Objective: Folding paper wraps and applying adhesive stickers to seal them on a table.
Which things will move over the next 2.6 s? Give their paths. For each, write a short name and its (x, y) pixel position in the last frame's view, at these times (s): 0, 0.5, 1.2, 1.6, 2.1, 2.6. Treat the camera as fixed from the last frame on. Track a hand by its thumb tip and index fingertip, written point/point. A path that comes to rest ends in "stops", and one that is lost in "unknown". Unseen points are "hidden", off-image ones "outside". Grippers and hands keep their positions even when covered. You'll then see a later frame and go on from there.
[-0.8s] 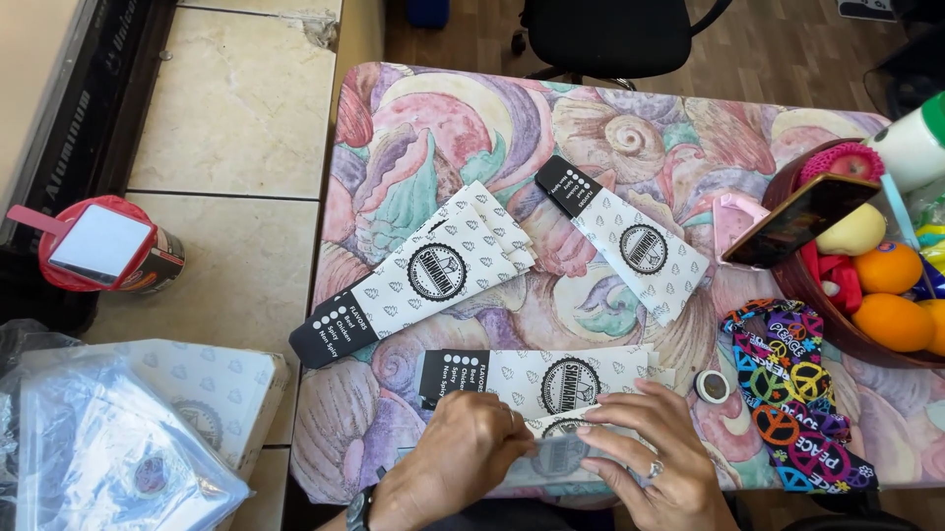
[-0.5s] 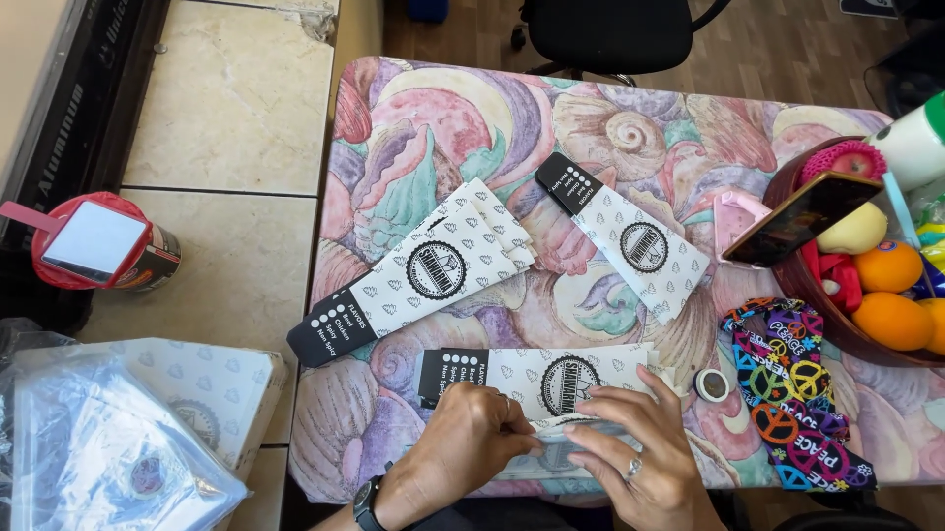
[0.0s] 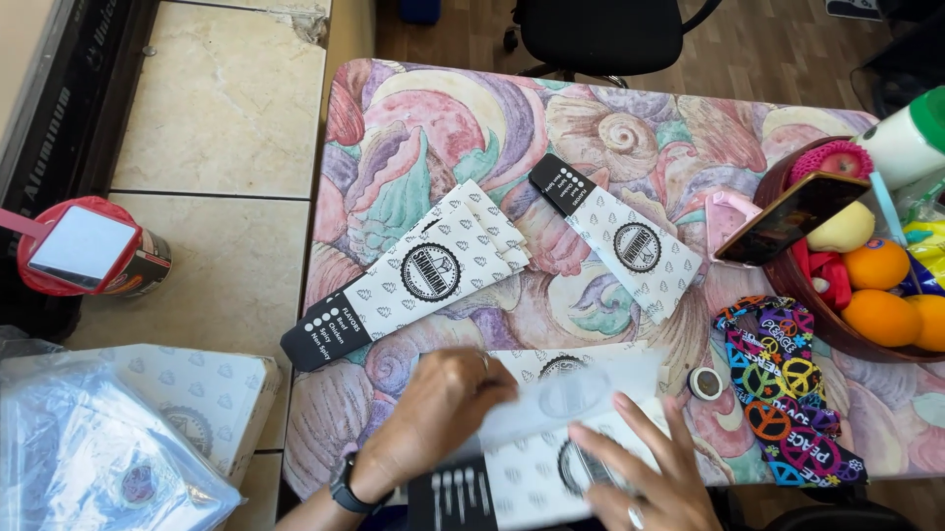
stack of printed paper wraps: (539, 475) (543, 479) (549, 484) (541, 481) (561, 496) (552, 510)
printed paper wrap with translucent liner: hidden hidden (549, 457) (546, 449) (526, 400) (536, 342)
left hand: (515, 391)/(511, 394) (515, 359)/(521, 371) (539, 453)/(525, 452) (542, 456)/(527, 449) (510, 348)/(485, 360) (486, 352)/(486, 382)

